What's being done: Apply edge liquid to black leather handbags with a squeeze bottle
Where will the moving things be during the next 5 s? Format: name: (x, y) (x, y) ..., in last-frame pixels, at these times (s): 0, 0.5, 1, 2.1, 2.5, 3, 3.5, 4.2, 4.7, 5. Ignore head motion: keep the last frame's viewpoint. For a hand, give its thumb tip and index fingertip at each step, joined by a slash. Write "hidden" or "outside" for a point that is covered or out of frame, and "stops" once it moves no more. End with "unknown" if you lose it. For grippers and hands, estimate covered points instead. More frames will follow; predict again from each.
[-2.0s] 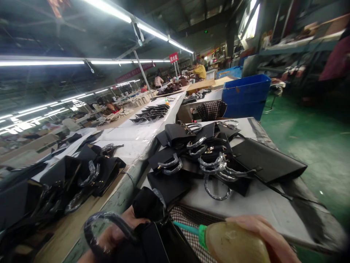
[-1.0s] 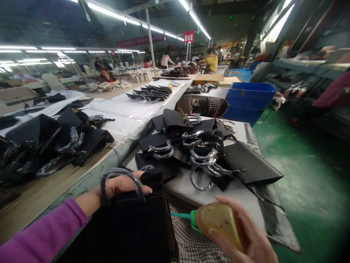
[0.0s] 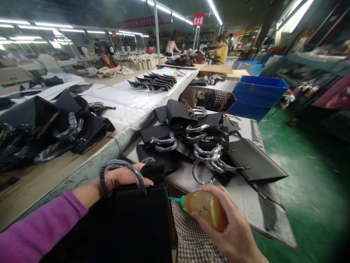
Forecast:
black leather handbag with plastic-wrapped handles: (134, 218) (133, 222) (132, 225) (133, 226) (133, 228) (146, 208) (148, 213) (150, 220) stops
amber squeeze bottle with green nozzle: (205, 207) (205, 221) (206, 229) (204, 242) (205, 239) (228, 216) (211, 209) (207, 219) (207, 221) (214, 222)
left hand: (152, 185)/(153, 182) (152, 186)/(153, 183) (153, 187)/(154, 183) (153, 189)/(154, 183) (153, 192)/(152, 187) (138, 198)/(147, 191) unknown
right hand: (198, 209)/(202, 190) (197, 221)/(200, 200) (198, 231)/(199, 209) (197, 248)/(194, 223) (200, 243)/(195, 220) (230, 212)/(228, 200) (207, 209)/(211, 196) (203, 218)/(204, 204) (203, 220)/(205, 206) (211, 220)/(213, 208)

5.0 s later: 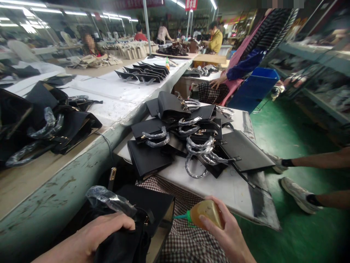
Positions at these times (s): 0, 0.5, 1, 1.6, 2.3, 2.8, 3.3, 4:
black leather handbag with plastic-wrapped handles: (138, 221) (136, 222) (137, 223) (138, 224) (139, 226) (137, 229) (137, 229) (139, 227)
amber squeeze bottle with green nozzle: (205, 215) (200, 218) (201, 217) (201, 218) (199, 225) (198, 241) (199, 254) (204, 232)
left hand: (128, 233)/(132, 242) (129, 250)/(132, 256) (126, 262)/(132, 253) (128, 256)/(134, 248) (128, 246)/(137, 248) (115, 256)/(134, 250) (119, 250)/(130, 250) (131, 244)/(131, 248)
right hand: (203, 213)/(205, 201) (197, 218)/(199, 203) (198, 211)/(199, 204) (198, 209)/(199, 209) (196, 215)/(195, 219) (196, 228)/(193, 228) (199, 240)/(192, 232) (201, 222)/(201, 216)

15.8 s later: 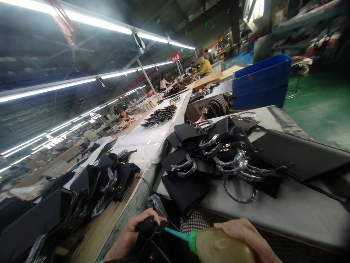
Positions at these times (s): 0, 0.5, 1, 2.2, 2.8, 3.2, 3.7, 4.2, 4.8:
black leather handbag with plastic-wrapped handles: hidden (155, 248) (175, 260) outside outside outside outside outside (166, 249)
amber squeeze bottle with green nozzle: hidden hidden (266, 247) (256, 251) outside outside outside outside (282, 258)

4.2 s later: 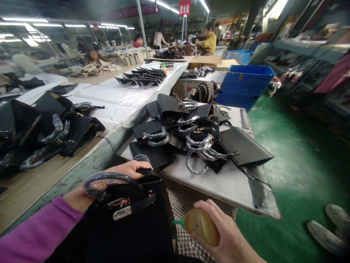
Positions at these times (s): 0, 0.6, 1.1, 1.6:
black leather handbag with plastic-wrapped handles: (131, 218) (123, 200) (130, 197) (129, 204)
amber squeeze bottle with green nozzle: (201, 225) (213, 207) (192, 193) (190, 193)
left hand: (149, 179)/(152, 183) (135, 177)/(143, 179) (140, 187)/(144, 191) (136, 207)/(143, 208)
right hand: (194, 230)/(193, 208) (214, 205)/(215, 193) (189, 194)/(193, 182) (187, 194)/(190, 182)

